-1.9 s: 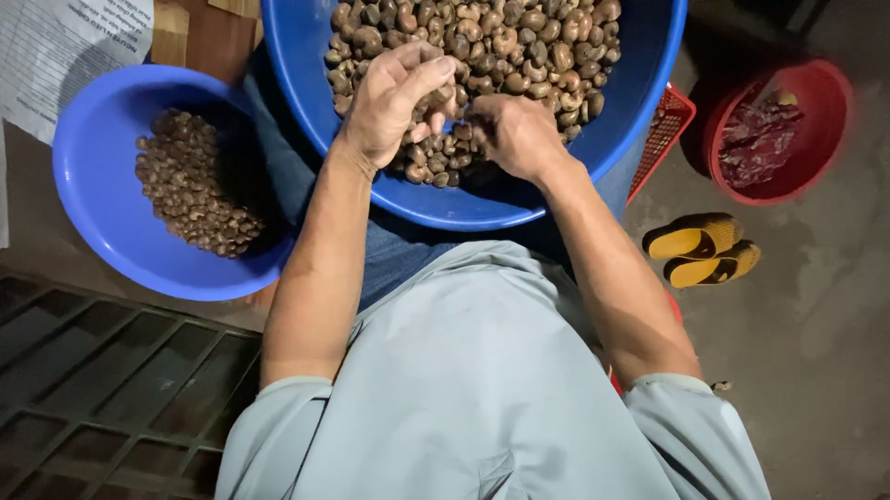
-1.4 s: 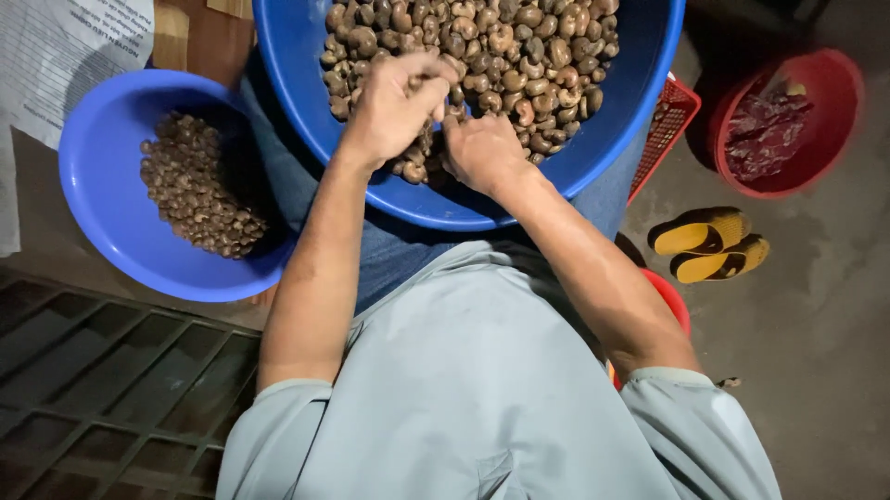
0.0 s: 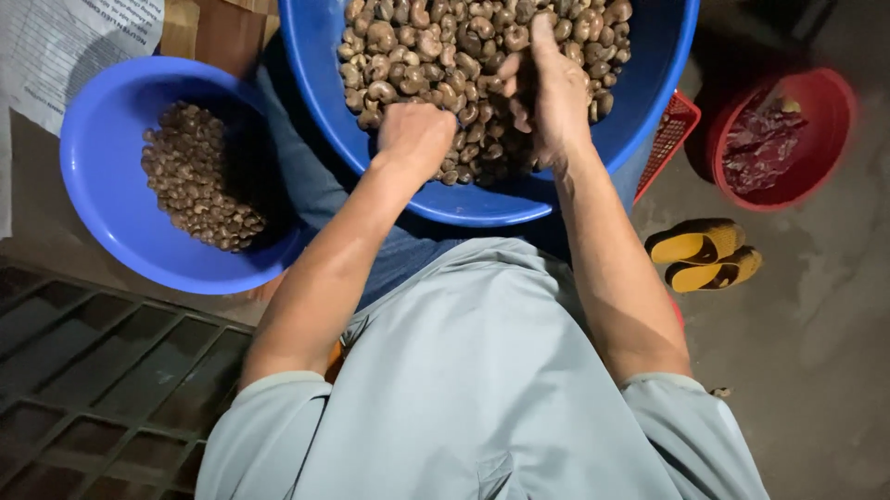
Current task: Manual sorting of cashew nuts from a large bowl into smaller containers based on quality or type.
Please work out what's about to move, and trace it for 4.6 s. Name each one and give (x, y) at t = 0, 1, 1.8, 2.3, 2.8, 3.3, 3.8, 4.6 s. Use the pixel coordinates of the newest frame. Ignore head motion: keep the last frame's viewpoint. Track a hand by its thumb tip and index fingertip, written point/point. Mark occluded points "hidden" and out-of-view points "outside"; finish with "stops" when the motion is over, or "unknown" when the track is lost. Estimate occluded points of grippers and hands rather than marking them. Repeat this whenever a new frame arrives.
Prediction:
handful of cashew nuts: (526, 86) hidden (403, 103) (459, 119) (622, 256) (592, 320) hidden hidden
handful of cashew nuts: hidden (333, 95) (429, 115) (405, 115) hidden hidden hidden hidden
left hand: (434, 133)/(428, 140) (332, 50)/(350, 59) (448, 117)/(450, 95) (423, 118)/(426, 69) (417, 100)/(424, 83) (441, 121)/(450, 108) (464, 173)/(467, 165) (472, 189)/(482, 173)
right hand: (546, 26)/(506, 75) (385, 99)/(389, 89) (424, 52)/(393, 89) (481, 66)/(435, 89) (636, 235)/(615, 238) (584, 318)/(593, 329) (645, 209)/(658, 193) (624, 198)/(635, 177)

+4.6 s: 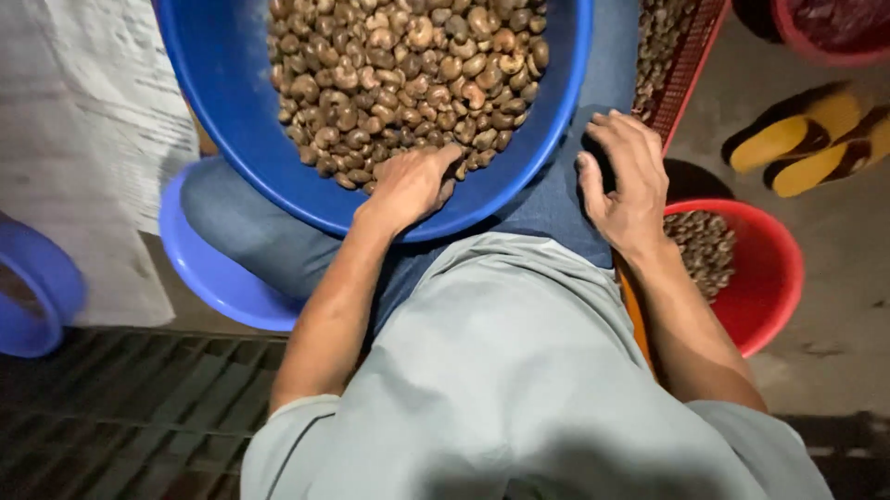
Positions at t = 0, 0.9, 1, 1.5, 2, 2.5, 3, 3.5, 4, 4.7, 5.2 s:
handful of cashew nuts: hidden hidden hidden (462, 119) hidden hidden hidden hidden (488, 108) hidden hidden
left hand: (446, 184)/(455, 164) (406, 175)/(417, 174) (406, 171)/(418, 171) (421, 168)/(423, 172) (422, 173)/(419, 170) (423, 169)/(422, 173) (425, 159)/(420, 173) (373, 152)/(376, 143) (419, 169)/(419, 164) (442, 161)/(437, 169) (366, 136)/(370, 127)
right hand: (581, 151)/(584, 125) (482, 161)/(493, 154) (475, 160)/(483, 143) (451, 73)/(451, 98) (472, 174)/(480, 166) (449, 176)/(458, 166) (426, 141)/(440, 157) (455, 157)/(447, 145) (462, 68)/(473, 96) (446, 82)/(444, 87) (455, 161)/(444, 151)

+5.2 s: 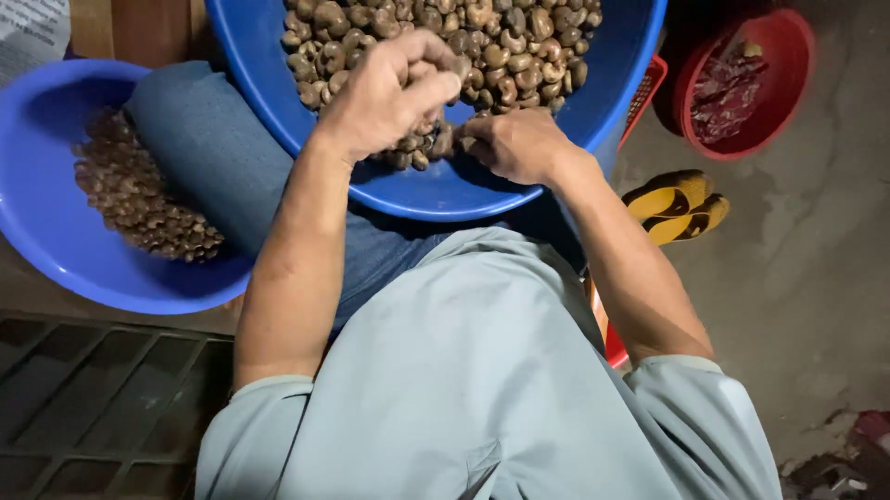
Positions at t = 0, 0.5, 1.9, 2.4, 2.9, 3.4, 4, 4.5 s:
left hand: (451, 89)/(456, 81) (470, 81)/(460, 109) (489, 139)/(494, 140) (496, 140)/(496, 138) (501, 148)/(496, 143) (457, 52)/(460, 56) (453, 73)/(445, 87) (456, 104)/(449, 104)
right hand: (483, 144)/(471, 132) (649, 23)/(639, 22) (661, 28)/(653, 37) (660, 27)/(653, 39) (636, 30)/(644, 10) (506, 134)/(520, 124) (483, 120)/(489, 98) (646, 36)/(618, 40)

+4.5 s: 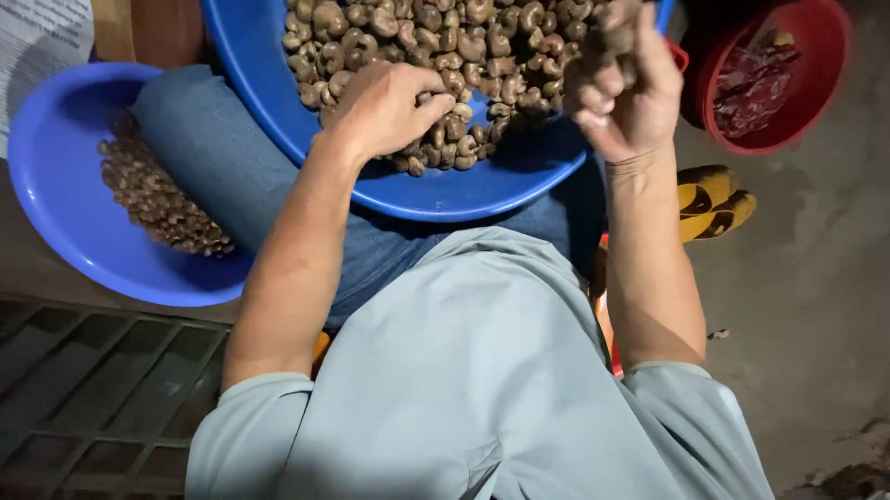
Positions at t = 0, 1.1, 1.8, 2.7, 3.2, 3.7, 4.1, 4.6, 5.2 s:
handful of cashew nuts: (609, 58) (607, 62) hidden hidden hidden (493, 104) (478, 107) (546, 153) (618, 201)
left hand: (444, 102)/(439, 103) (494, 117)/(497, 109) (438, 77)/(453, 69) (440, 116)/(457, 102) (442, 125)/(438, 119) (431, 72)/(442, 72) (459, 80)/(463, 74) (474, 95)/(475, 88) (451, 93)/(459, 81)
right hand: (630, 25)/(599, 31) (631, 14)/(599, 14) (501, 111)/(495, 89) (504, 63)/(515, 80) (489, 91)/(487, 76) (480, 91)/(466, 89) (481, 53)/(462, 74) (423, 72)/(399, 88) (631, 151)/(591, 167)

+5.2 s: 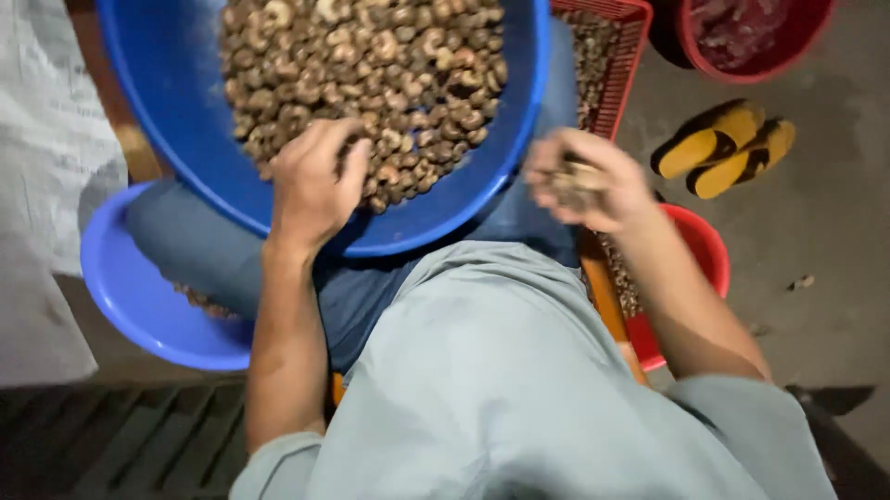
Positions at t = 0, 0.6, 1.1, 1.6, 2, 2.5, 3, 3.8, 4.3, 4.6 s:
handful of cashew nuts: hidden hidden hidden hidden hidden hidden hidden (330, 147) (385, 159) (407, 164)
handful of cashew nuts: hidden hidden hidden hidden hidden hidden hidden hidden (470, 89) (460, 109)
left hand: (365, 141)/(369, 128) (391, 152)/(389, 152) (344, 114)/(355, 108) (324, 144)/(351, 119) (341, 143)/(363, 129) (387, 179)/(391, 167) (367, 164)/(370, 156) (325, 129)/(352, 127) (408, 200)/(416, 187) (417, 174)/(414, 171)
right hand: (570, 132)/(540, 157) (621, 273)/(622, 266) (599, 170)/(601, 150) (430, 174)/(427, 143) (440, 120)/(430, 115) (438, 100)/(427, 88) (425, 160)/(409, 146) (407, 134)/(415, 134) (458, 38)/(455, 69) (424, 89)/(421, 90)

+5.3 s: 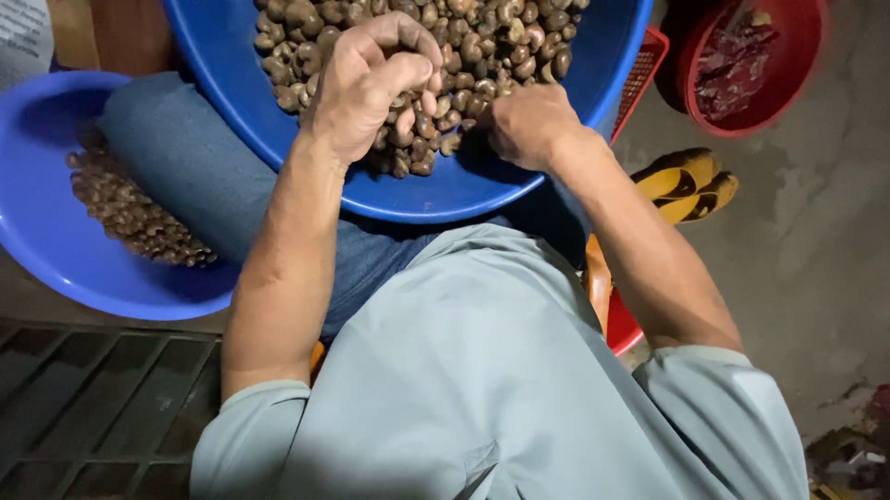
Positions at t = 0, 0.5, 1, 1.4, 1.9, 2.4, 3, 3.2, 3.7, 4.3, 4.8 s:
handful of cashew nuts: (412, 94) (418, 83) (423, 73) (427, 65) (396, 70) (394, 78) (417, 89) (414, 85) (403, 81) (421, 80) hidden
handful of cashew nuts: hidden hidden hidden hidden hidden (531, 74) hidden hidden hidden (607, 31) (595, 33)
left hand: (427, 68)/(433, 58) (470, 124)/(478, 119) (480, 130)/(475, 130) (441, 83)/(453, 62) (418, 67)/(428, 48) (400, 52)/(424, 35) (441, 71)/(437, 56) (442, 82)/(434, 58) (438, 86)/(430, 69) (458, 93)/(462, 88) (491, 121)/(487, 115)
right hand: (500, 128)/(519, 128) (593, 10)/(594, 8) (595, 12)/(595, 15) (533, 94)/(539, 95) (495, 130)/(508, 109) (547, 85)/(514, 50) (521, 111)/(526, 107) (525, 89)/(524, 87) (510, 110)/(519, 113) outside/(591, 8) outside/(594, 23)

